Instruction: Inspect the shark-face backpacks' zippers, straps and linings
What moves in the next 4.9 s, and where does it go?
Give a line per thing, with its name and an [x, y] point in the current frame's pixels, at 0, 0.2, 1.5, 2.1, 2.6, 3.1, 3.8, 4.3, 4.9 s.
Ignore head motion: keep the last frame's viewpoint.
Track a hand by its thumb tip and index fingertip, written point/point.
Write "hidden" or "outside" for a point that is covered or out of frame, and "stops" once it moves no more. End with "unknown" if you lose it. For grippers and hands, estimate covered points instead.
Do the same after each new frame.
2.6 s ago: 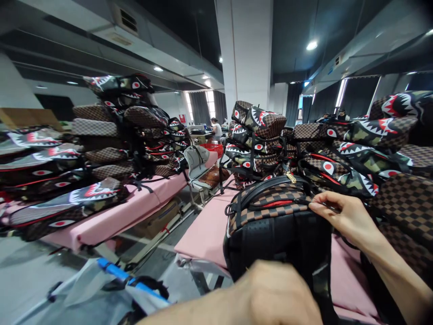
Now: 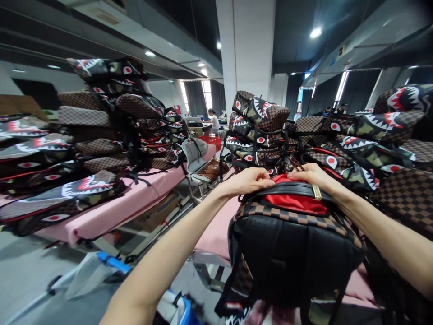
checkered shark-face backpack with black back: [292, 244] [292, 245] [302, 250] [306, 248] [299, 247] [305, 246] [301, 287] [292, 270] [289, 265]
small black thread snips: hidden hidden [369, 173] [343, 227] [346, 232] [360, 231] [328, 253] [316, 263] [293, 274]
left hand: [274, 184]/[265, 187] [275, 184]/[269, 187] [314, 208]/[292, 206] [327, 190]/[304, 205] unknown
right hand: [285, 177]/[293, 182] [288, 177]/[292, 182] [345, 174]/[336, 187] [323, 224]/[311, 221] [322, 227]/[329, 237] [332, 226]/[329, 227] unknown

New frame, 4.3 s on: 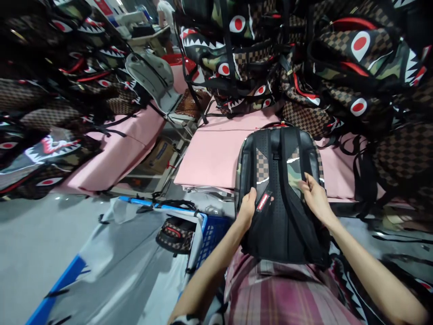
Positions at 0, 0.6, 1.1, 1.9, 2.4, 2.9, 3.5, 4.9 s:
checkered shark-face backpack with black back: [282, 194] [277, 193] [277, 192] [273, 198] [270, 201] [268, 202] stops
small black thread snips: [308, 185] [282, 199] [277, 197] [279, 178] [256, 178] [255, 175] [251, 181] [259, 178]
left hand: [258, 185]/[269, 192] [263, 202]/[264, 196] [263, 203]/[264, 196] [240, 197]/[248, 202] [232, 195]/[238, 202] [231, 195]/[237, 202] [233, 195]/[238, 203] [242, 214]/[245, 198]
right hand: [301, 181]/[300, 178] [281, 201]/[282, 195] [276, 200]/[278, 195] [278, 185]/[277, 173] [258, 181]/[254, 176] [258, 178]/[253, 174] [255, 183]/[250, 180] [262, 179]/[259, 177]

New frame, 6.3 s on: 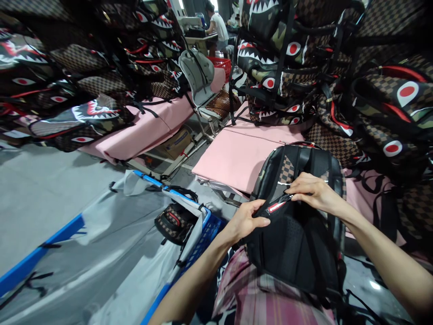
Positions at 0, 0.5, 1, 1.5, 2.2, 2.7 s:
small black thread snips: [288, 198] [290, 196] [285, 200] [292, 198] [307, 214] [308, 214]
left hand: [273, 224]/[275, 210] [273, 225]/[276, 212] [275, 224]/[277, 211] [275, 225]/[277, 214] [285, 217]/[287, 204] [302, 207]/[302, 208]
right hand: [292, 199]/[285, 195] [294, 198]/[287, 193] [289, 202]/[282, 197] [296, 200]/[290, 195] [312, 216]/[309, 204] [314, 219]/[315, 209]

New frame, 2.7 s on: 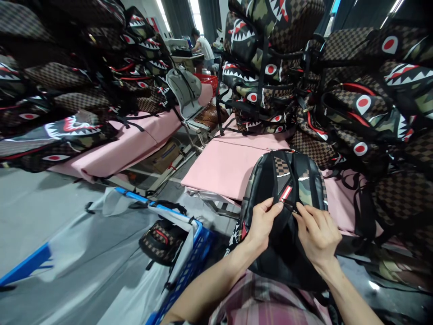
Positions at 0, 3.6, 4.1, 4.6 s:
checkered shark-face backpack with black back: [284, 217] [284, 214] [285, 210] [287, 184]
small black thread snips: [292, 209] [332, 237] [354, 180] hidden
left hand: [285, 203]/[286, 204] [250, 220]/[247, 228] [253, 169]/[251, 167] [303, 139]/[306, 138]
right hand: [298, 213]/[297, 203] [313, 236]/[315, 231] [339, 180]/[340, 184] unknown

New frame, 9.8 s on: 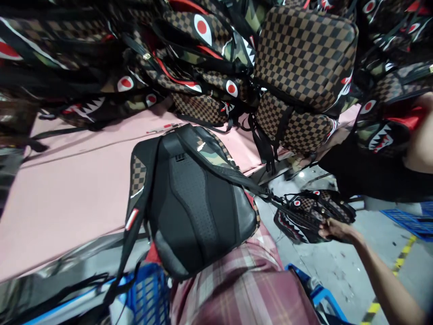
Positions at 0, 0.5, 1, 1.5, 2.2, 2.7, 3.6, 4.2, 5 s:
checkered shark-face backpack with black back: [194, 199] [191, 201] [194, 197] [196, 197] [190, 198] [195, 196] [212, 176] [198, 186] [196, 185]
small black thread snips: [325, 224] hidden hidden hidden [285, 207] [282, 225] hidden [268, 195] [259, 188]
right hand: [320, 230]/[329, 226] [275, 194]/[275, 197] [263, 192]/[262, 190] [268, 194]/[273, 196] [276, 195]/[276, 201] [268, 227]/[268, 227] unknown

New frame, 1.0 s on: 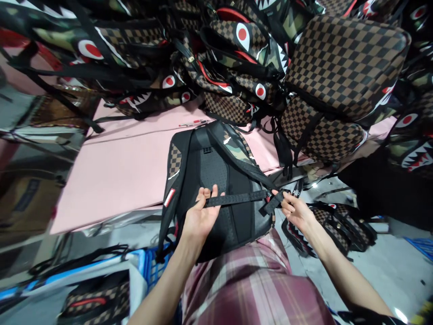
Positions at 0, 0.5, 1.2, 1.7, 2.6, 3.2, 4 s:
checkered shark-face backpack with black back: [218, 188] [219, 188] [214, 188] [217, 188] [235, 171] [226, 178] [220, 177]
small black thread snips: hidden hidden [302, 212] [298, 229] hidden [289, 196] [277, 189]
left hand: [204, 197]/[201, 190] [196, 197]/[196, 191] [177, 182]/[190, 200] [130, 266]/[119, 263] [236, 227]/[234, 203] [217, 225]/[219, 211] [179, 196]/[181, 190]
right hand: [282, 194]/[281, 192] [287, 196]/[291, 199] [294, 199]/[293, 205] [283, 229]/[282, 229] unknown

